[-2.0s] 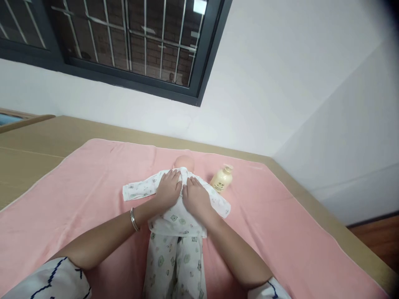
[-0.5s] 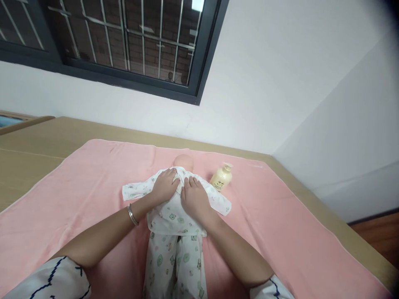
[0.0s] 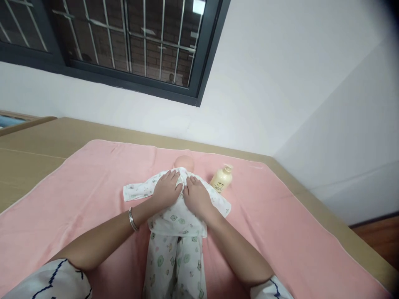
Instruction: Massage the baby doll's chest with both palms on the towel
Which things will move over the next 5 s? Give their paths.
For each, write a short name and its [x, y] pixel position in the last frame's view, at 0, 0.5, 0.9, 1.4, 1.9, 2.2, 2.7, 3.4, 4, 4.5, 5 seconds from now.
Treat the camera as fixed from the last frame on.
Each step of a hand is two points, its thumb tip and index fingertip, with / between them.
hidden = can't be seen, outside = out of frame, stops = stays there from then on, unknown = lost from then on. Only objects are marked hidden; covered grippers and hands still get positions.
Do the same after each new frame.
left hand: [179, 182]/[180, 173] [181, 186]/[184, 177] [180, 181]/[182, 173] [181, 185]/[184, 177] [181, 186]/[183, 178] [178, 179]/[181, 173] [180, 184]/[184, 176] [178, 181]/[181, 173] [173, 179]/[177, 172] [181, 174]/[184, 168] [201, 156]/[212, 160]
right hand: [186, 185]/[186, 177] [187, 183]/[187, 175] [185, 183]/[185, 174] [187, 182]/[188, 172] [187, 182]/[186, 175] [184, 188]/[183, 179] [186, 185]/[184, 177] [185, 183]/[184, 173] [180, 186]/[180, 172] [191, 180]/[187, 169] [226, 169]/[224, 161]

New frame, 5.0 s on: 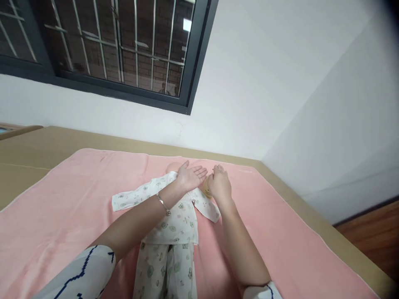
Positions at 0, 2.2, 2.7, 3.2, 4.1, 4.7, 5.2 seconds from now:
left hand: [190, 162]/[201, 165] [145, 200]/[175, 182] [184, 204]/[198, 199] unknown
right hand: [214, 173]/[213, 166] [130, 271]/[134, 218] [173, 209]/[172, 177] [161, 214]/[153, 192] [169, 192]/[172, 180] [167, 196]/[168, 182] [170, 199]/[171, 185]

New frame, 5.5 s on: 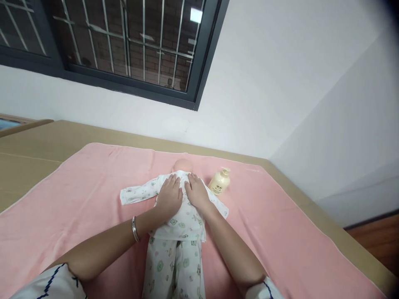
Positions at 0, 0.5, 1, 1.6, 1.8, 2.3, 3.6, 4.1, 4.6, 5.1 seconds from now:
left hand: [179, 187]/[180, 177] [180, 190]/[181, 180] [177, 182]/[177, 174] [177, 183]/[176, 175] [180, 190]/[182, 180] [178, 185]/[178, 176] [174, 182]/[173, 171] [174, 182]/[174, 171] [185, 182]/[187, 174] [203, 156]/[214, 164]
right hand: [187, 180]/[188, 173] [187, 182]/[186, 178] [183, 184]/[186, 175] [183, 187]/[184, 183] [186, 180]/[186, 178] [185, 182]/[185, 175] [183, 183]/[181, 172] [181, 184]/[182, 172] [201, 173]/[200, 162] [226, 173]/[221, 166]

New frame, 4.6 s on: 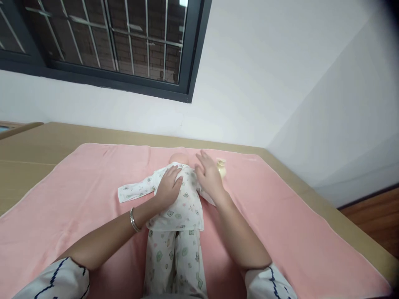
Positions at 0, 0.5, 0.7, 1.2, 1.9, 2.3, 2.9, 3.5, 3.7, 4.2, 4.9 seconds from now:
left hand: [182, 176]/[183, 168] [198, 149]/[210, 156] [196, 149]/[208, 155] [182, 162]/[200, 166] [178, 163]/[200, 162] [159, 163]/[187, 158] unknown
right hand: [197, 165]/[195, 154] [221, 164]/[216, 157] [220, 163]/[214, 163] [188, 171]/[192, 160] [173, 191]/[179, 161] [160, 233]/[165, 197] [177, 206]/[174, 177] [173, 182]/[170, 173] [177, 177]/[179, 168] [178, 176]/[179, 167] [181, 175]/[184, 168]

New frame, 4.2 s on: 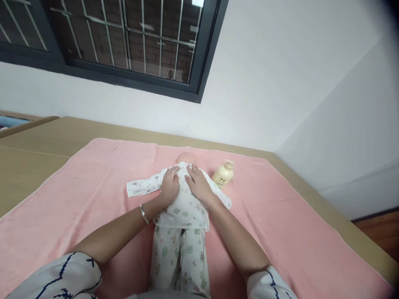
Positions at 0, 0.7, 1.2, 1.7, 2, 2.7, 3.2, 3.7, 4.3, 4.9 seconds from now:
left hand: [176, 175]/[181, 167] [183, 179]/[185, 171] [184, 180]/[185, 172] [181, 176]/[183, 168] [183, 178]/[184, 169] [183, 179]/[183, 171] [183, 178]/[183, 170] [180, 175]/[181, 168] [182, 177]/[184, 170] [182, 178]/[185, 172]
right hand: [185, 176]/[186, 167] [188, 175]/[191, 168] [188, 176]/[188, 169] [187, 178]/[186, 170] [188, 175]/[188, 168] [187, 179]/[187, 171] [187, 176]/[186, 169] [185, 179]/[185, 171] [189, 176]/[188, 168] [188, 179]/[184, 176]

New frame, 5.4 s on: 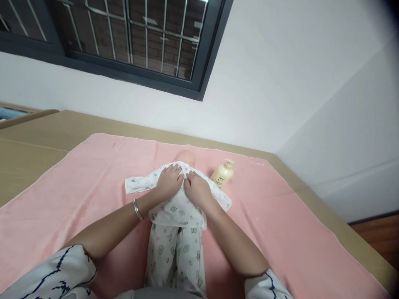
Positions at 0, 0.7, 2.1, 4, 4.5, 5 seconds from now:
left hand: [181, 174]/[182, 169] [180, 173]/[181, 168] [179, 173]/[180, 166] [219, 182]/[230, 176] [189, 171]/[204, 160] [193, 206]/[214, 190]
right hand: [187, 178]/[184, 179] [186, 175]/[187, 178] [184, 175]/[183, 166] [200, 190]/[214, 160] [167, 235]/[197, 189] [188, 236]/[215, 189]

